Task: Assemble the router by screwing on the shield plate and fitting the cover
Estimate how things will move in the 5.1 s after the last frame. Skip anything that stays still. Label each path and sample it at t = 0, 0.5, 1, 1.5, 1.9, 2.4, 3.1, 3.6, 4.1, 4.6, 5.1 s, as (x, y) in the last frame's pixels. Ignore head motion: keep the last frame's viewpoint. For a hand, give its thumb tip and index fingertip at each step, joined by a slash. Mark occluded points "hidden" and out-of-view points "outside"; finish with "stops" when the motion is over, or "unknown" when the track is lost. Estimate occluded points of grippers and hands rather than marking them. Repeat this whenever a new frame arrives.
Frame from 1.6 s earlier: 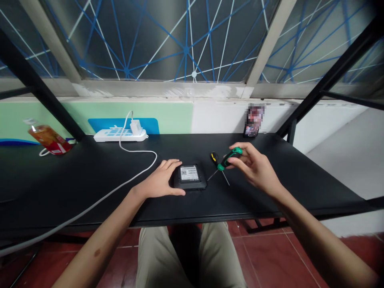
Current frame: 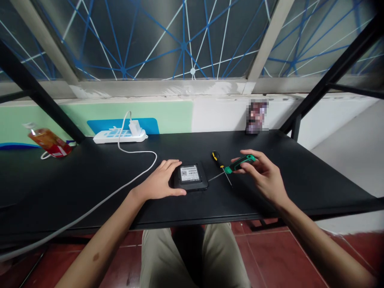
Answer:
green-handled screwdriver: (236, 166) (236, 156) (226, 150) (207, 141) (222, 156) (235, 154) (227, 160) stops
right hand: (241, 163)/(241, 154) (246, 156)/(246, 149) (240, 152)/(240, 145) (223, 149)/(224, 140) (234, 157)/(235, 153) (240, 159)/(249, 160) (222, 156)/(226, 152) (191, 161)/(196, 160) (191, 159)/(198, 161) (191, 153)/(200, 162) (191, 148)/(198, 165)

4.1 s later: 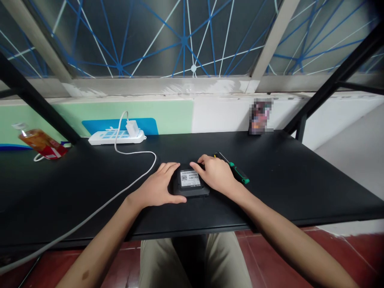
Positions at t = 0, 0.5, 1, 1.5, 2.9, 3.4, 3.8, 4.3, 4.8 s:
right hand: (192, 163)/(199, 164) (192, 156)/(201, 165) (192, 151)/(199, 168) (193, 151)/(198, 167) (192, 159)/(194, 164) (194, 181)/(188, 159) (197, 196)/(185, 157) (196, 195)/(184, 158) (194, 198)/(184, 157)

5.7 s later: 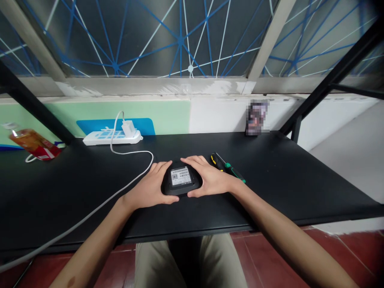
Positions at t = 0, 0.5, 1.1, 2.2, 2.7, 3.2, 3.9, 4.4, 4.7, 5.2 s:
black router cover with label and shield plate: (181, 178) (181, 176) (181, 175) (189, 161) (190, 160) (190, 161) (191, 161) (189, 157) (190, 155) (192, 153)
router shell with green circuit board: (183, 194) (182, 194) (182, 194) (155, 184) (150, 185) (155, 190) stops
left hand: (176, 198)/(175, 163) (176, 199)/(174, 162) (176, 199)/(166, 155) (147, 201)/(143, 159) (151, 198)/(146, 164) (187, 179)/(186, 145) (192, 181)/(194, 140) (192, 177)/(189, 136) (194, 177)/(189, 133) (197, 176)/(188, 132)
right hand: (189, 198)/(180, 159) (189, 198)/(180, 158) (189, 196)/(182, 155) (195, 178)/(192, 141) (196, 177)/(194, 140) (196, 179)/(194, 139) (195, 181)/(195, 139) (194, 183)/(207, 130) (192, 186)/(201, 134) (187, 189)/(198, 136)

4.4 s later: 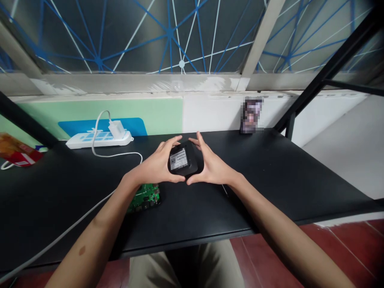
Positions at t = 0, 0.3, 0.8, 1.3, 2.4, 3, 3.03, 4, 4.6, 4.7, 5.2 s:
black router cover with label and shield plate: (182, 159) (183, 156) (184, 155) (183, 154) (185, 159) (185, 160) (185, 160) (188, 154) stops
left hand: (185, 180)/(182, 136) (187, 180)/(181, 133) (190, 179)/(180, 132) (189, 178)/(178, 131) (181, 176)/(175, 133) (177, 178)/(174, 138) (177, 178)/(174, 138) (175, 164)/(176, 151) (175, 164)/(175, 159) (175, 164)/(175, 158) (175, 167)/(175, 149)
right hand: (187, 186)/(200, 129) (185, 190)/(194, 133) (180, 194)/(191, 136) (182, 190)/(193, 133) (186, 187)/(191, 137) (190, 185)/(192, 138) (190, 185)/(192, 138) (188, 172)/(196, 133) stops

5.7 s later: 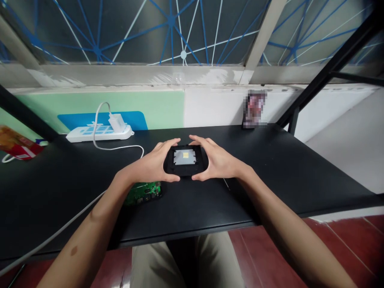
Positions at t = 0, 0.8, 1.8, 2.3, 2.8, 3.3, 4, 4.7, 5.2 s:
black and yellow screwdriver: (226, 183) (226, 183) (214, 142) (212, 145) (211, 146) (209, 145) (206, 149) stops
black router cover with label and shield plate: (185, 158) (189, 181) stops
left hand: (179, 180)/(181, 141) (188, 206)/(189, 168) (186, 206)/(188, 165) (186, 209)/(188, 167) stops
right hand: (194, 181)/(188, 136) (196, 169)/(197, 146) (210, 139)/(210, 128) (208, 144)/(216, 126) (207, 145)/(216, 126) (208, 144)/(213, 125) (200, 145)/(209, 131) (202, 141)/(202, 130) (195, 144)/(204, 130)

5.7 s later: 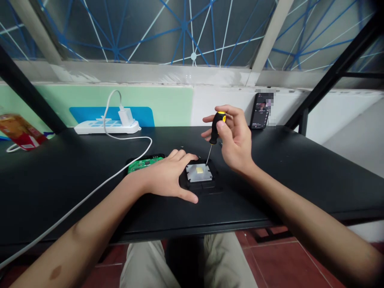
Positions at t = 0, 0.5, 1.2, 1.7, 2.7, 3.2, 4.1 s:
right hand: (219, 123)/(216, 111) (213, 126)/(220, 109) (212, 128)/(218, 110) (225, 120)/(221, 110) (225, 122)/(220, 107) (215, 127)/(218, 109) (222, 123)/(223, 108)

